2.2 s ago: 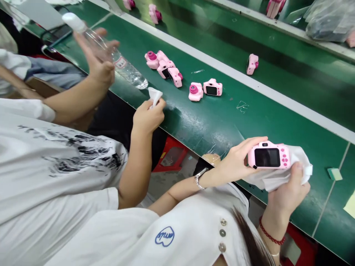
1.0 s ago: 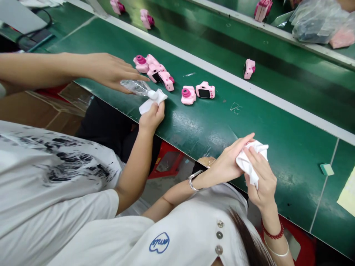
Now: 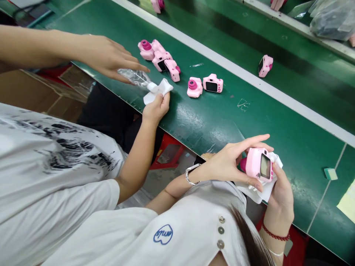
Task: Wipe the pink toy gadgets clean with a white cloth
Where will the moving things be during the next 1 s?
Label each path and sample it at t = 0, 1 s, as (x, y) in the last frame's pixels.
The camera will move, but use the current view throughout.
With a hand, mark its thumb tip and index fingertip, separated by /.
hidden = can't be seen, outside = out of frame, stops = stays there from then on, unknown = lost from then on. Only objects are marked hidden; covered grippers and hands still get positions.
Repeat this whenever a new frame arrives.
white cloth: (269, 181) (270, 165)
pink toy camera: (257, 165) (266, 146)
left hand: (263, 190)/(274, 134) (244, 155)/(251, 117)
right hand: (270, 160)/(259, 157) (282, 143)/(278, 142)

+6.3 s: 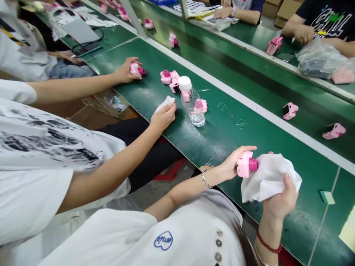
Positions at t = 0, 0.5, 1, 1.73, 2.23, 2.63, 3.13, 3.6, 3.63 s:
white cloth: (270, 177) (267, 191) (262, 184) (285, 172) (278, 175) (250, 167) (268, 195) (253, 191) (252, 190)
pink toy camera: (246, 164) (244, 160) (241, 165) (250, 163) (250, 170) (239, 162) (250, 164) (245, 168) (245, 168)
left hand: (252, 147)/(255, 147) (248, 145)/(244, 151) (248, 145)/(244, 152) (254, 177)/(254, 153) (254, 187)/(256, 159) (244, 170)/(251, 156) (253, 186)/(257, 145) (252, 190)/(255, 159) (252, 191)/(254, 160)
right hand: (285, 174)/(277, 160) (277, 189)/(272, 176) (268, 182)/(265, 173) (292, 175)/(288, 166) (279, 171)/(274, 162) (239, 179)/(239, 158) (284, 184)/(282, 179) (259, 170)/(251, 168) (257, 170)/(250, 168)

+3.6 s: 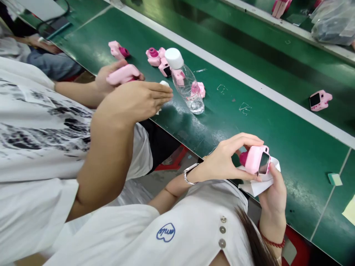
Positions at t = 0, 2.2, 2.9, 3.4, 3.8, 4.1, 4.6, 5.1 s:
white cloth: (262, 181) (257, 160) (277, 169) (263, 163) (281, 182) (249, 148) (289, 167) (291, 143)
pink toy camera: (257, 161) (349, 96) stops
pink toy camera: (197, 90) (191, 134) (246, 163) (245, 156) (252, 162) (252, 152) (252, 140) (256, 142)
left hand: (264, 184)/(266, 151) (191, 123)/(196, 124) (241, 145)/(255, 144) (241, 135)/(254, 131) (240, 137)/(262, 140) (243, 126)/(257, 137) (239, 118)/(260, 131) (247, 125)/(262, 132)
right hand: (268, 160)/(258, 158) (250, 161)/(254, 157) (276, 161)/(273, 158) (257, 161)/(256, 160) (295, 171)/(283, 177) (243, 154)/(240, 152) (289, 161)/(280, 159) (290, 136)/(285, 141)

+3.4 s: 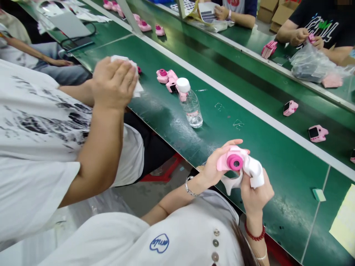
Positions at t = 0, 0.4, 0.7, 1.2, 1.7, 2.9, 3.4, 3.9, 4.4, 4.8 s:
white cloth: (250, 171) (265, 190) (238, 157) (271, 175) (273, 155) (285, 189) (249, 166) (240, 161) (278, 181) (253, 171)
pink toy camera: (232, 160) (233, 164) (236, 160) (236, 151) (239, 152) (248, 158) (259, 157) (242, 158) (227, 159) (228, 156)
left hand: (231, 145)/(242, 143) (229, 146)/(249, 151) (233, 138)/(245, 148) (230, 132)/(247, 143) (237, 138)/(249, 144) (240, 172)/(249, 140) (250, 177)/(252, 129) unknown
right hand: (245, 170)/(244, 169) (276, 178)/(267, 185) (232, 163)/(230, 161) (270, 169)/(264, 169) (271, 148)/(269, 153) (298, 175)/(293, 171) (245, 168)/(241, 171) (240, 162)/(240, 167) (263, 175)/(270, 176) (240, 172)/(240, 177)

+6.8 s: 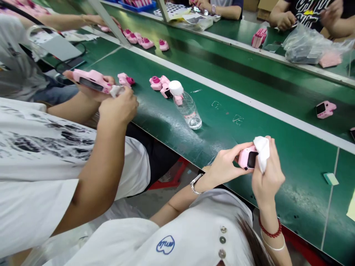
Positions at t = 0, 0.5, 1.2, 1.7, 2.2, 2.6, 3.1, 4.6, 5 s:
white cloth: (262, 152) (269, 186) (290, 169) (283, 164) (275, 171) (277, 170) (266, 153) (297, 179) (250, 177)
pink toy camera: (249, 158) (252, 150) (252, 157) (248, 152) (251, 157) (250, 160) (246, 165) (247, 154) (244, 150)
left hand: (254, 171)/(254, 144) (256, 167)/(249, 137) (256, 177)/(251, 142) (254, 174)/(245, 136) (256, 178)/(253, 141) (257, 182)/(250, 144) (254, 179)/(254, 148) (252, 177)/(249, 138) (248, 171)/(244, 136)
right hand: (260, 159)/(265, 142) (279, 177)/(273, 176) (300, 170)/(289, 145) (291, 159)/(279, 156) (281, 159)/(271, 158) (283, 160)/(273, 152) (260, 160)/(261, 137) (298, 165)/(287, 158) (252, 163)/(262, 154)

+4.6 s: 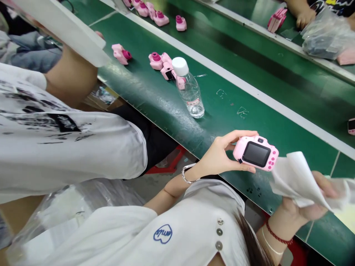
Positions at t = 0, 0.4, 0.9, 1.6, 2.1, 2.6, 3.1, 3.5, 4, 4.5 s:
white cloth: (300, 181) (249, 173) (261, 161) (287, 166) (282, 167) (270, 152) (293, 154) (288, 153) (284, 153) (297, 163)
pink toy camera: (256, 153) (252, 148) (252, 155) (263, 165) (261, 165) (252, 164) (263, 172) (261, 166) (259, 165) (261, 168)
left hand: (259, 177)/(259, 136) (255, 171)/(253, 133) (256, 169)/(261, 143) (263, 196)/(264, 147) (262, 194)/(265, 146) (263, 187)/(262, 149) (263, 203)/(267, 153) (267, 199)/(262, 150) (265, 198)/(261, 151) (260, 193)/(267, 151)
right hand: (303, 168)/(293, 159) (253, 160)/(264, 152) (261, 166)/(260, 167) (292, 149)/(283, 149) (292, 151)/(275, 155) (260, 155)/(269, 163) (288, 148)/(284, 149) (282, 150)/(280, 152) (278, 149)/(277, 154) (306, 155)/(293, 147)

